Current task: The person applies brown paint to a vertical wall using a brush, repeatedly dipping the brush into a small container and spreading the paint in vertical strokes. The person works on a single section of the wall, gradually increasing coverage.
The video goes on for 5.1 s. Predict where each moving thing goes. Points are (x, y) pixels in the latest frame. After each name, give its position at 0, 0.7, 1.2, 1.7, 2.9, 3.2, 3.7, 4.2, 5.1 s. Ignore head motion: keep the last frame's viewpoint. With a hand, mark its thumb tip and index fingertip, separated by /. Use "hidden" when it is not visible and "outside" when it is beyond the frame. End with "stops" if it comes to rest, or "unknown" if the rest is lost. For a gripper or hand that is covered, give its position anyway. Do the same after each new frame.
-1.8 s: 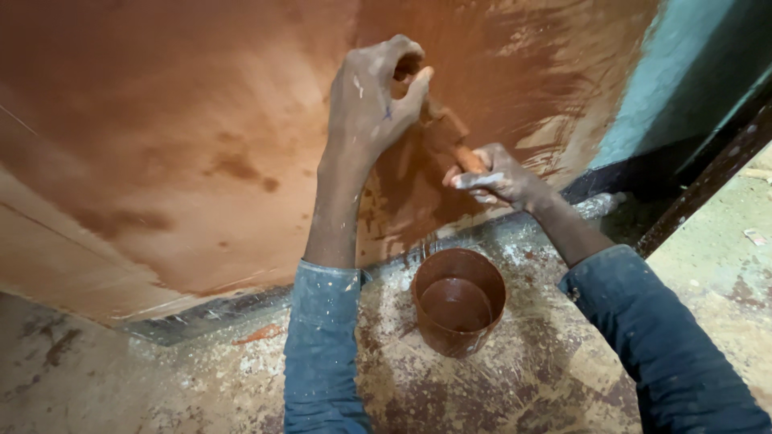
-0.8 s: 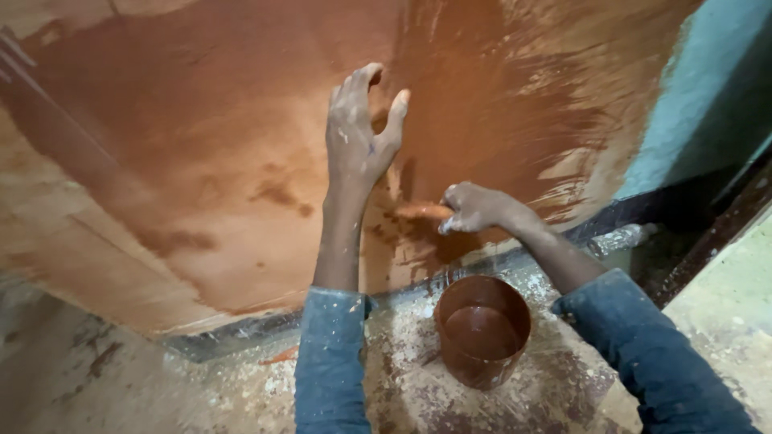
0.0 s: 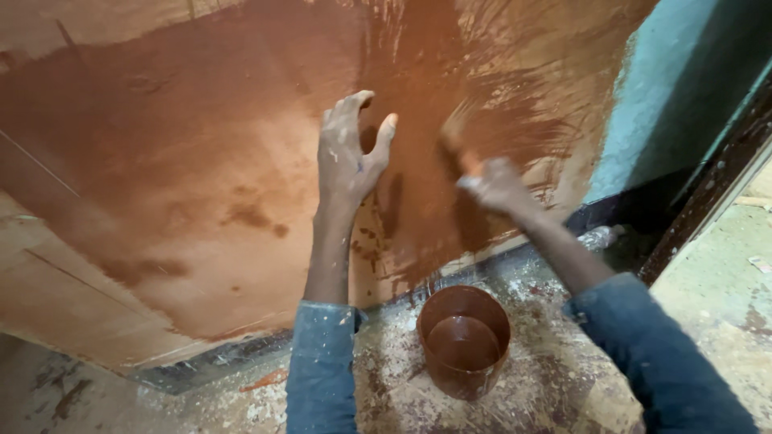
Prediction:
orange-handled paintbrush: (462, 151) (477, 156) (482, 146) (409, 216) (381, 227) (451, 163) (517, 121) (398, 133) (405, 125)
left hand: (391, 119)/(369, 94) (408, 130)/(390, 112) (395, 128)/(380, 114) (392, 130)/(378, 119) (379, 125)/(367, 123) (385, 120)/(376, 118) (384, 120)/(374, 118) (352, 116)/(346, 114) (353, 111)/(348, 113)
right hand: (465, 178)/(476, 190) (487, 176)/(486, 187) (479, 176)/(485, 184) (432, 231)/(439, 237) (394, 239)/(398, 250) (462, 180)/(473, 200) (499, 137)/(495, 144) (397, 181)/(396, 183) (402, 178)/(403, 180)

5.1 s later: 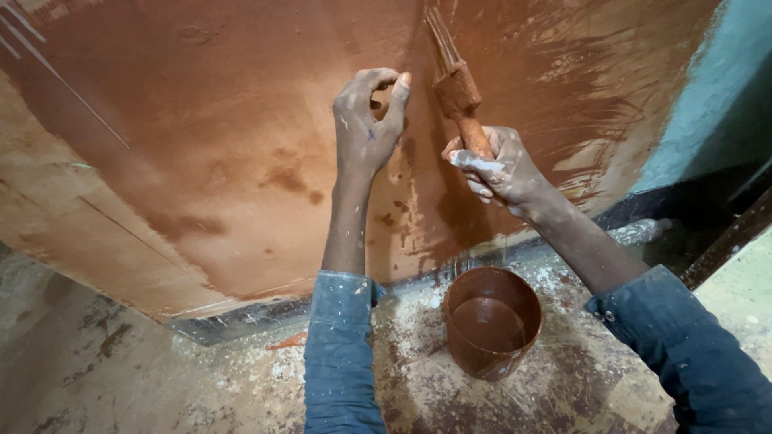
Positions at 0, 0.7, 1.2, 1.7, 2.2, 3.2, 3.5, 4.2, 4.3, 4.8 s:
orange-handled paintbrush: (460, 96) (417, 182) (461, 81) (419, 146) (428, 260) (497, 338) (497, 328) (444, 257) (438, 253) (463, 88)
left hand: (406, 78)/(399, 79) (385, 81)/(380, 83) (377, 70)/(372, 69) (373, 63)/(369, 65) (464, 134)/(451, 141) (465, 253)/(457, 259) (468, 250)/(457, 256) (469, 142)/(466, 140) (463, 134)/(460, 129) (382, 70)/(372, 49)
right hand: (450, 154)/(451, 157) (432, 203)/(447, 211) (465, 130)/(487, 137) (438, 174)/(446, 172) (474, 255)/(462, 247) (472, 307)/(469, 308) (495, 325)/(495, 313) (466, 270)/(464, 236) (458, 263)/(461, 238) (486, 133)/(504, 131)

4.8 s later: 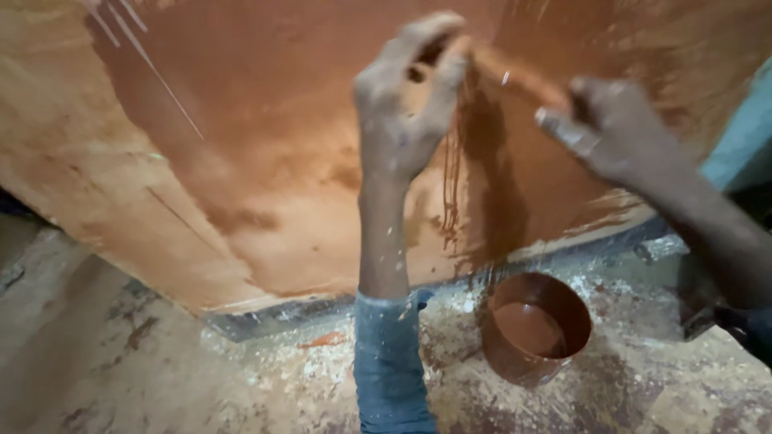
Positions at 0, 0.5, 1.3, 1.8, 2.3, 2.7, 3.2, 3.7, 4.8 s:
orange-handled paintbrush: (519, 75) (488, 146) (506, 47) (475, 142) (461, 187) (456, 246) (489, 85) (448, 172) (528, 51)
left hand: (456, 51)/(446, 28) (349, 52)/(273, 48) (405, 62)/(349, 28) (399, 72)/(352, 42) (435, 82)/(427, 66) (451, 104)/(452, 103) (449, 102)/(445, 95) (422, 81)/(426, 84) (428, 84)/(426, 84)
right hand: (542, 124)/(559, 121) (504, 170)/(519, 168) (528, 103)/(538, 90) (485, 188)/(498, 187) (477, 227)/(482, 213) (478, 259)/(475, 247) (503, 138)/(515, 143) (465, 204)/(463, 198) (521, 109)/(533, 126)

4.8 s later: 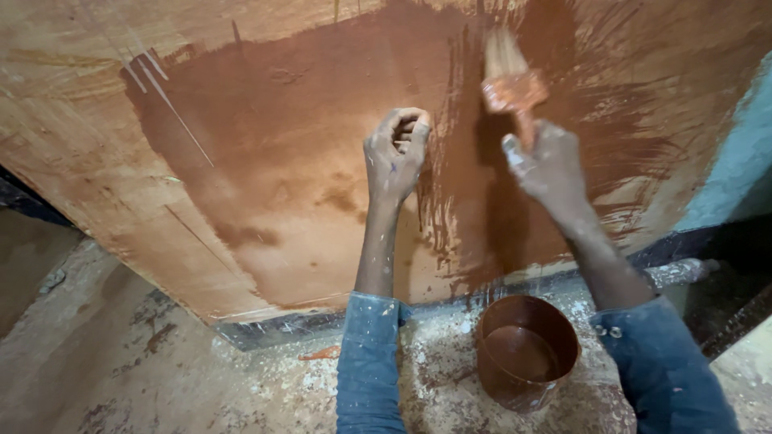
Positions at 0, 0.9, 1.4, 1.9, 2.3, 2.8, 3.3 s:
orange-handled paintbrush: (515, 93) (473, 153) (453, 163) (444, 252) (494, 106) (516, 87) (566, 51)
left hand: (423, 117)/(423, 118) (418, 119)/(418, 118) (413, 119)/(415, 120) (415, 122)/(415, 121) (416, 122)/(415, 120) (471, 132)/(471, 119) (494, 148)/(496, 119)
right hand: (509, 141)/(521, 157) (491, 185)/(504, 185) (465, 191)/(476, 194) (456, 256)/(455, 248) (490, 146)/(500, 155) (499, 126)/(489, 128) (556, 144)/(528, 147)

